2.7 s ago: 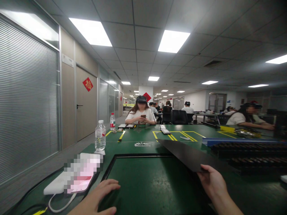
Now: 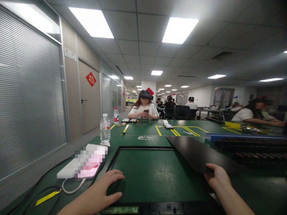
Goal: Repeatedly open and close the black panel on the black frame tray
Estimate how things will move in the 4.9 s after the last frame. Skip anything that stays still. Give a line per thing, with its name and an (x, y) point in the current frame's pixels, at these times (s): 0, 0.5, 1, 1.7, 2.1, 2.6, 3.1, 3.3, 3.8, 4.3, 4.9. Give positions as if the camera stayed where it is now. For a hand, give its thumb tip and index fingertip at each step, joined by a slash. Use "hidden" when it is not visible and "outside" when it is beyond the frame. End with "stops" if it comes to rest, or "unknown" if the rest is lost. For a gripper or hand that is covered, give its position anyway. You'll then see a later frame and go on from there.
black flat panel: (198, 152) (198, 150) (193, 148) (169, 153) (168, 154) (165, 156) (158, 159) (157, 157) (146, 159) (144, 161) (147, 164)
left hand: (120, 193)/(125, 179) (120, 193)/(126, 178) (120, 185)/(125, 174) (111, 158)/(112, 156) (110, 159)/(110, 155) (108, 160)/(111, 157) (109, 158)/(112, 155) (107, 159)/(109, 152) (101, 158)/(103, 148) (104, 157)/(106, 148) (108, 160)/(111, 151)
right hand: (205, 165)/(210, 164) (205, 162)/(209, 159) (205, 157)/(208, 155) (206, 158)/(202, 151) (206, 158)/(204, 154) (204, 158)/(203, 156) (205, 158)/(199, 156) (203, 158)/(198, 156) (190, 160)/(186, 164) (195, 159)/(193, 156) (196, 161)/(193, 159)

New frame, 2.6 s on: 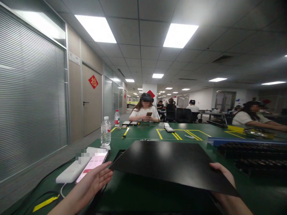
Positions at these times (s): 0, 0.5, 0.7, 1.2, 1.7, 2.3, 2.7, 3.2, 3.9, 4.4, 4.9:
black flat panel: (166, 162) (159, 166) (158, 164) (147, 165) (145, 168) (147, 170) (149, 170) (150, 171) stops
left hand: (108, 166)/(111, 162) (110, 164)/(112, 160) (107, 164)/(110, 157) (101, 164)/(103, 153) (104, 163)/(106, 153) (108, 166)/(111, 155) (110, 166)/(113, 156) (113, 168)/(114, 158) (115, 169)/(115, 159) (115, 169)/(115, 161) (114, 170)/(116, 162)
right hand: (207, 165)/(206, 163) (208, 165)/(202, 162) (206, 166)/(201, 163) (193, 167)/(189, 171) (198, 166)/(195, 163) (199, 168)/(196, 166) (200, 167)/(197, 165) (199, 167)/(196, 166) (198, 172)/(195, 171) stops

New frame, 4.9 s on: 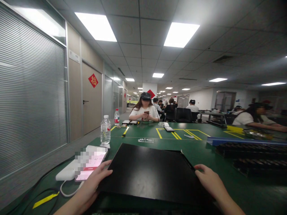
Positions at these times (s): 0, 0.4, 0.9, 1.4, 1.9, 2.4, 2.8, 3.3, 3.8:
black flat panel: (150, 171) (150, 171) (150, 171) (150, 171) (151, 175) (152, 176) stops
left hand: (114, 168)/(115, 160) (113, 168)/(115, 160) (114, 169)/(115, 160) (114, 168)/(115, 160) (112, 177)/(114, 167) (110, 183)/(114, 174) (111, 184)/(114, 175) (111, 182)/(115, 171) (108, 181)/(114, 169)
right hand: (198, 172)/(195, 169) (199, 172)/(195, 168) (199, 173)/(195, 170) (200, 173)/(196, 171) (200, 173)/(196, 172) (201, 173)/(196, 171) (201, 172)/(196, 171) (201, 172)/(196, 171) (205, 170)/(200, 169)

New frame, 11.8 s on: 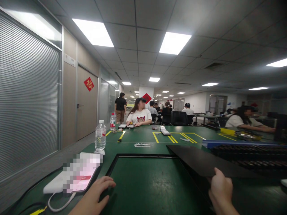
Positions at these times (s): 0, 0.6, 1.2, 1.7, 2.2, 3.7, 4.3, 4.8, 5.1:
black flat panel: (204, 160) (203, 160) (201, 162) (199, 162) (198, 161) hidden (151, 167) (143, 171) (139, 171)
left hand: (107, 196)/(116, 187) (89, 200)/(110, 184) (88, 200)/(110, 187) (87, 200)/(107, 187) (92, 198)/(108, 186) (101, 170)/(103, 166) (102, 168)/(105, 162) (97, 169)/(100, 159) (95, 167)/(100, 157)
right hand: (213, 168)/(215, 170) (212, 168)/(216, 171) (209, 173)/(216, 175) (208, 174)/(212, 174) (206, 173)/(209, 171) unknown

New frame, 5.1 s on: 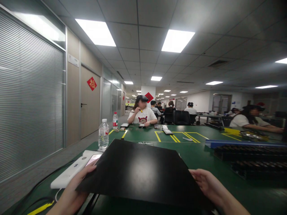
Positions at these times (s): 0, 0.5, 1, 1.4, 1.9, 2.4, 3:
right hand: (192, 172)/(188, 173) (195, 170)/(192, 167) stops

